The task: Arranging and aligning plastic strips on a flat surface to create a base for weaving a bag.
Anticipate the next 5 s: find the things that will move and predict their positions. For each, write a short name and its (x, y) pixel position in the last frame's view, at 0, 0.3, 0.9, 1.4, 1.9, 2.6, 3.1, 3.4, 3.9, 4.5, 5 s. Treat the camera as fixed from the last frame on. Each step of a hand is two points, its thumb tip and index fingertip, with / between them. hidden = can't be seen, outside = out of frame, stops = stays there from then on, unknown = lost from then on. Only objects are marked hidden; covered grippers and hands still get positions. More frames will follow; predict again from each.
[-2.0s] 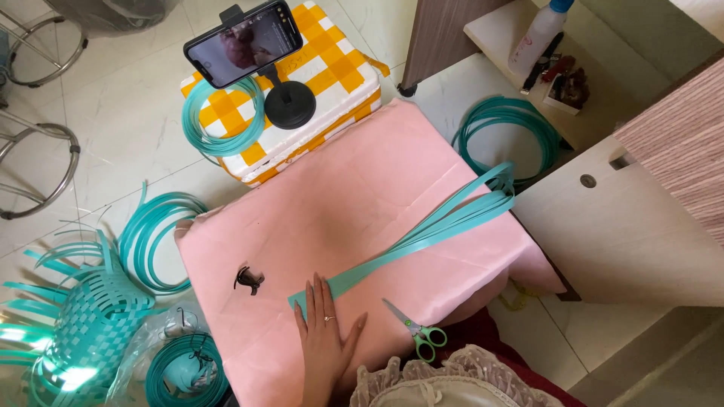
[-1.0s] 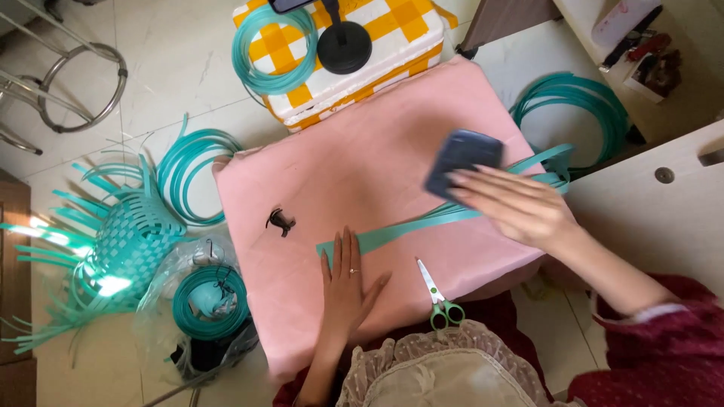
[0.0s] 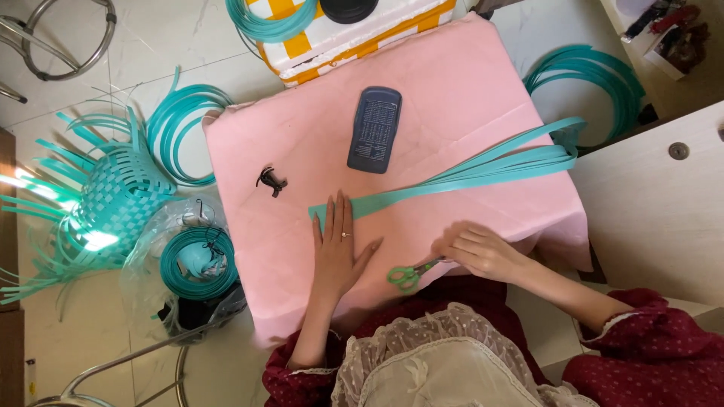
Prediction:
bundle of teal plastic strips: (447, 182) (444, 188) (435, 190) (440, 182) (450, 179) (445, 185) (462, 176) (456, 180) (442, 188) (429, 192) (430, 194)
green-handled scissors: (419, 270) (427, 159) (442, 128) stops
right hand: (448, 259)/(440, 249) (465, 172)/(463, 173) (423, 200)/(419, 172) (528, 164)/(536, 149) (584, 135)/(582, 100) (541, 166)/(539, 155) (611, 127)/(602, 117) (606, 125)/(586, 104) (493, 177)/(502, 156) (508, 171)/(512, 159) (492, 175)/(495, 163)

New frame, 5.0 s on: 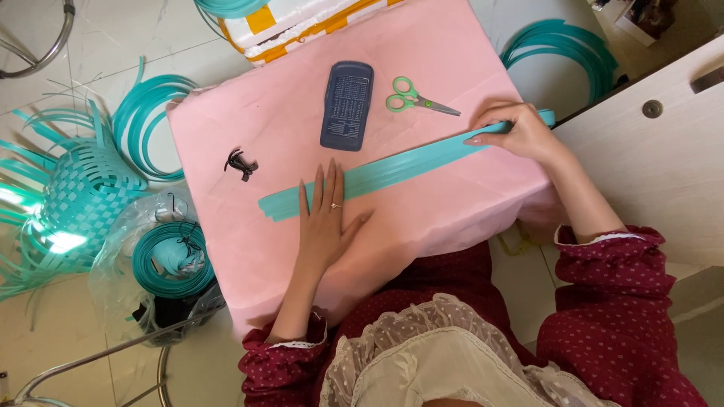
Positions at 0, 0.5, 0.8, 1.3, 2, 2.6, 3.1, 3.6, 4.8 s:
bundle of teal plastic strips: (405, 165) (404, 162) (399, 162) (398, 159) (394, 161) (397, 153) stops
dark blue calculator: (347, 105) (347, 105) (347, 105) (347, 105) (339, 79) stops
left hand: (370, 211)/(342, 166) (370, 213)/(341, 168) (370, 215)/(329, 167) (370, 220)/(309, 161) (371, 224)/(298, 160) (367, 226)/(295, 165) (368, 224)/(295, 165) (358, 209)/(294, 164) (357, 206)/(292, 165)
right hand: (467, 143)/(469, 131) (484, 121)/(486, 109) (474, 122)/(480, 109) (406, 179)/(396, 148) (342, 147)/(339, 108) (323, 186)/(306, 164) (322, 187)/(309, 159) stops

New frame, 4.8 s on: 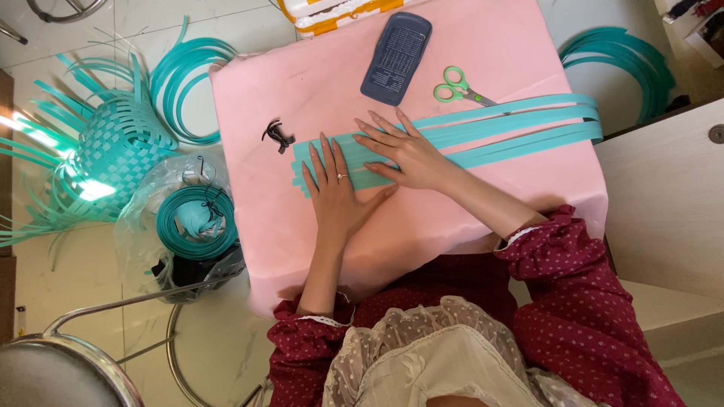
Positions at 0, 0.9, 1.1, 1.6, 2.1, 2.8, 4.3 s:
left hand: (394, 193)/(335, 142) (393, 192)/(336, 143) (392, 191)/(334, 143) (381, 193)/(312, 157) (382, 187)/(331, 150) (382, 188)/(341, 149) (383, 186)/(334, 147)

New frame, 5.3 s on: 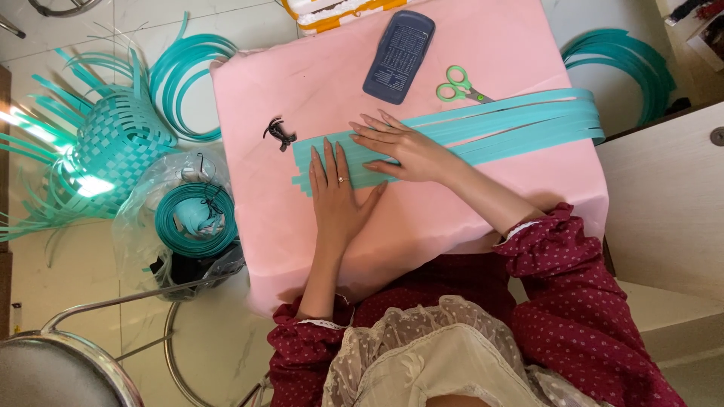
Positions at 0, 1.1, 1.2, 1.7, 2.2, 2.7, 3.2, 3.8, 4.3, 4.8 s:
left hand: (387, 186)/(337, 145) (385, 187)/(336, 144) (385, 186)/(335, 143) (385, 191)/(336, 142) (331, 173)/(340, 147) (305, 150)/(324, 133) (323, 173)/(332, 148) (299, 151)/(313, 125) (314, 164)/(329, 141) (317, 168)/(320, 127)
right hand: (364, 169)/(351, 141) (364, 168)/(351, 142) (364, 168)/(351, 142) (366, 167)/(350, 145) (366, 167)/(351, 146) (367, 167)/(352, 147) (366, 168)/(350, 142) (366, 168)/(353, 147) (368, 168)/(350, 155) (368, 170)/(351, 160)

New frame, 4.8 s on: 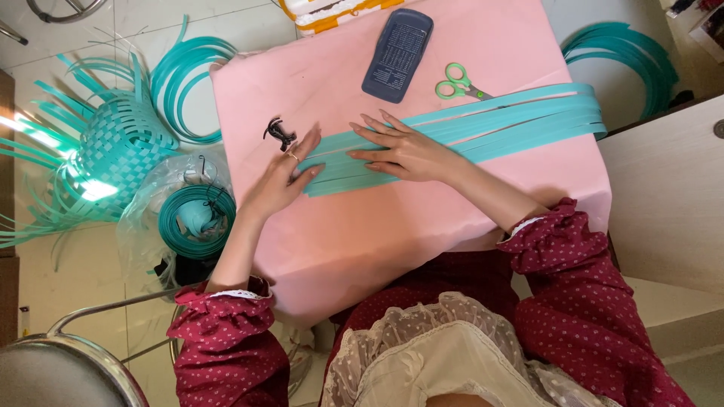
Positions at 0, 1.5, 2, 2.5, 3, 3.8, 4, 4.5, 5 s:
left hand: (316, 166)/(319, 125) (319, 159)/(322, 134) (318, 169)/(332, 146) (329, 176)/(338, 151) (329, 176)/(335, 147) (327, 175)/(335, 147) (329, 177)/(335, 147) (314, 164)/(330, 151) (316, 170)/(332, 149)
right hand: (368, 167)/(350, 157) (366, 167)/(348, 149) (366, 167)/(348, 149) (366, 168)/(347, 146) (366, 168)/(348, 150) (352, 163)/(334, 138) (357, 168)/(336, 137) (354, 183)/(334, 162) (359, 198)/(340, 171)

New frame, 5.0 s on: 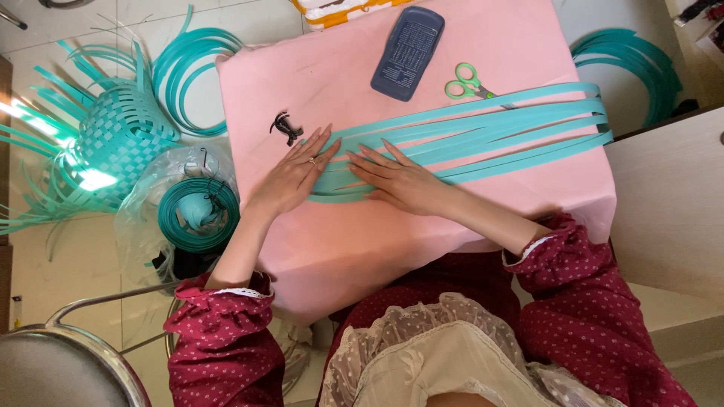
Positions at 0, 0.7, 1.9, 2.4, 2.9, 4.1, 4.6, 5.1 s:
left hand: (323, 166)/(340, 146) (325, 171)/(339, 143) (312, 165)/(312, 130) (339, 183)/(329, 142) (345, 205)/(328, 166) (370, 190)/(340, 147) stops
right hand: (366, 196)/(347, 168) (362, 193)/(344, 158) (353, 153)/(341, 141) (347, 158)/(335, 146) (348, 159)/(334, 147) (348, 156)/(337, 137) stops

